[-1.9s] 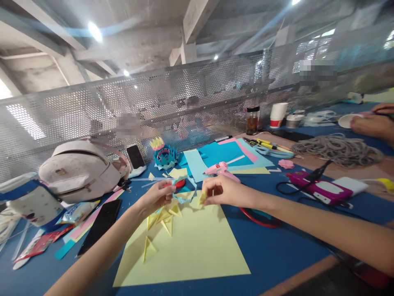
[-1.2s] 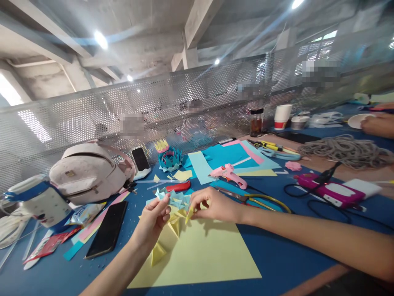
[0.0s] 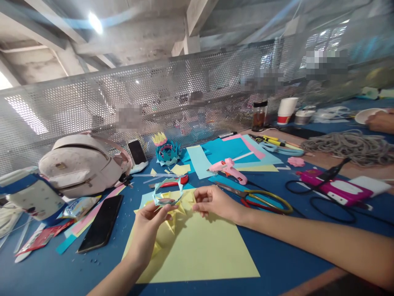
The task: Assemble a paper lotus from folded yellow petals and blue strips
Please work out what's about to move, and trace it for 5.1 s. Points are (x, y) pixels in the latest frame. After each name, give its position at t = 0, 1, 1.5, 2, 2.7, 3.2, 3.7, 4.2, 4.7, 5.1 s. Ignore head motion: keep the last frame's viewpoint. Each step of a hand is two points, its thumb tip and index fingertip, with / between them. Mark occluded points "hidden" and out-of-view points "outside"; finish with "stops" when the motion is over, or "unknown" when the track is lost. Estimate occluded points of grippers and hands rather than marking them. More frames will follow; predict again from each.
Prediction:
light blue paper ring: (167, 192) (183, 206) (183, 207) (182, 207) (187, 208) (180, 205) (181, 207) (180, 194) (174, 196) (170, 198)
folded yellow paper petal: (189, 199) (185, 202) (186, 205) (185, 204) (187, 204) (184, 202) (186, 203) (188, 210) (198, 210) (214, 221)
left hand: (171, 203)/(172, 200) (190, 216)/(186, 213) (193, 213)/(189, 210) (182, 208)/(175, 214) (191, 212)/(182, 212) (184, 209)/(178, 212) (180, 207)/(177, 216) (177, 204)/(178, 207) (172, 212)/(174, 213) (169, 215)/(169, 218)
right hand: (190, 210)/(193, 207) (192, 212)/(191, 219) (189, 209)/(191, 216) (190, 207)/(192, 214) (190, 211)/(192, 219) (189, 210)/(189, 210) (188, 214)/(192, 214) (194, 207)/(192, 209) (202, 205)/(199, 209) (224, 201)/(218, 204)

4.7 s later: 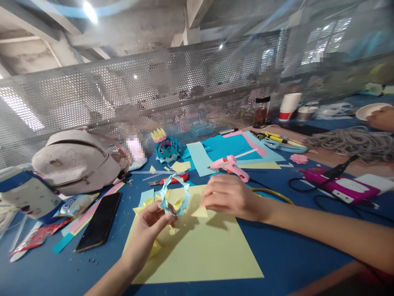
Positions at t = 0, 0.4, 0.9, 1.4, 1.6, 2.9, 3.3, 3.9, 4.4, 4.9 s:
folded yellow paper petal: (201, 210) (217, 221) stops
pink hot glue gun: (230, 166) (230, 166) (228, 165) (226, 159) (222, 152) (206, 189) (206, 189) (205, 186) (206, 184) (205, 189)
left hand: (173, 213)/(175, 213) (170, 216)/(170, 220) (169, 214)/(170, 216) (164, 209)/(168, 212) (164, 207)/(168, 210) (166, 212)/(168, 217) stops
right hand: (205, 205)/(202, 209) (227, 200)/(221, 204) (237, 178)/(233, 167) (229, 166)/(226, 166) (223, 163)/(218, 165) (209, 198)/(209, 202) (209, 197)/(206, 199) (209, 194)/(216, 201) (211, 193)/(220, 201) (209, 198)/(219, 207)

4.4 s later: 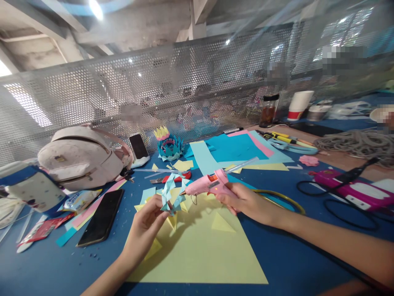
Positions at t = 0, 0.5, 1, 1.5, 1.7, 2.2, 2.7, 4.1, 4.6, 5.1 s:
light blue paper ring: (173, 196) (174, 195) (173, 194) (177, 195) (177, 195) (176, 194) (173, 192) (166, 191) stops
folded yellow paper petal: (220, 223) (220, 223) (220, 223) (220, 223) (220, 223) (220, 223) (220, 223) (220, 223) (220, 223) (205, 212)
pink hot glue gun: (209, 184) (208, 189) (208, 187) (209, 189) (208, 193) (208, 190) (208, 192) (222, 168) (230, 169) (230, 169)
left hand: (168, 211)/(170, 214) (167, 210)/(170, 214) (165, 209)/(167, 213) (167, 212)/(171, 215) (168, 212)/(171, 216) (167, 212)/(171, 215) (166, 208)/(169, 212) (159, 208)/(163, 209) stops
right hand: (215, 194)/(224, 203) (213, 199)/(223, 208) (212, 197)/(212, 198) (213, 199)/(215, 204) (212, 203)/(214, 205) (212, 200)/(212, 202) (213, 201)/(219, 206) (224, 173)/(224, 177) (243, 192)/(244, 191) unknown

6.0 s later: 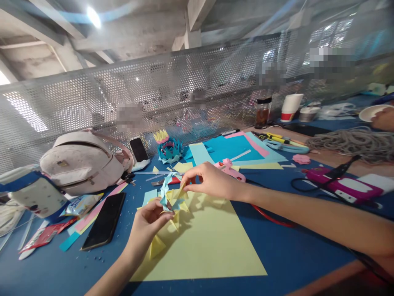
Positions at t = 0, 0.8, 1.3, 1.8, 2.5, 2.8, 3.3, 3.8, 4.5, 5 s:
light blue paper ring: (167, 193) (171, 202) (173, 204) (173, 208) (170, 203) (170, 202) (171, 204) stops
folded yellow paper petal: (180, 193) (179, 205) (178, 205) (178, 208) (178, 212) (179, 210) (178, 206) stops
left hand: (173, 211)/(170, 208) (171, 213)/(167, 218) (172, 218)/(168, 220) (175, 230)/(169, 231) (170, 218)/(167, 217) (168, 214)/(166, 212) (167, 208)/(166, 210) (167, 206)/(164, 211) stops
right hand: (185, 188)/(181, 191) (185, 200)/(181, 202) (184, 198)/(181, 200) (185, 204)/(181, 207) (183, 208)/(180, 211) (183, 208)/(180, 211) (181, 209)/(178, 209) (180, 210)/(176, 209) (179, 211)/(176, 211) (178, 213)/(176, 213)

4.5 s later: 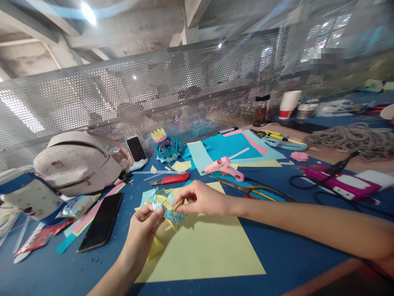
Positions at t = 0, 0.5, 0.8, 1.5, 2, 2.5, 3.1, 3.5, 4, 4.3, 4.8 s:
light blue paper ring: (168, 206) (167, 206) (166, 206) (165, 207) (156, 203) stops
left hand: (163, 206)/(162, 211) (163, 206)/(160, 212) (164, 206)/(158, 213) (171, 220)/(164, 208) (161, 216)/(163, 223) (161, 213)/(164, 212) (161, 214)/(167, 215) (161, 214)/(167, 214) (161, 216)/(165, 221) (161, 218)/(164, 223) (159, 214)/(163, 220)
right hand: (176, 212)/(173, 211) (175, 214)/(173, 214) (175, 213)/(172, 214) (170, 204)/(173, 203) (174, 201)/(174, 200) (174, 202)/(174, 204) (173, 206)/(169, 205) (173, 205)/(171, 205) (172, 204)/(168, 204) (171, 206)/(167, 207) (172, 206)/(170, 206)

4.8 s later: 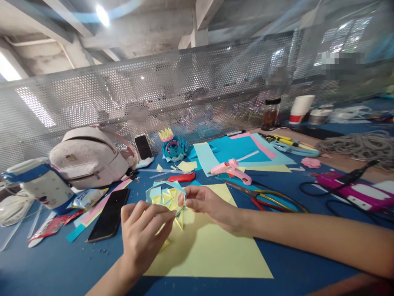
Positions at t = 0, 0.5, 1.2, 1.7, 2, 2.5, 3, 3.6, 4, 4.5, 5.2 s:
light blue paper ring: (167, 198) (173, 198) (174, 200) (175, 200) (175, 200) (174, 200) (174, 200) (173, 199) (173, 196) (167, 191) (171, 195)
left hand: (170, 210)/(174, 216) (170, 211)/(175, 215) (170, 213)/(176, 217) (172, 215)/(176, 220) (171, 216)/(176, 221) (171, 215)/(176, 218) (171, 216)/(176, 219) (169, 214)/(175, 218) (169, 211)/(172, 216) (162, 201)/(162, 204) (169, 207)/(166, 213)
right hand: (184, 203)/(180, 203) (184, 227)/(182, 214) (182, 222)/(183, 213) (183, 221)/(184, 214) (184, 223)/(185, 215) (183, 224)/(182, 214) (183, 224)/(183, 215) (182, 223)/(182, 214) (183, 206)/(185, 207) (190, 177)/(184, 189) (181, 201)/(184, 201)

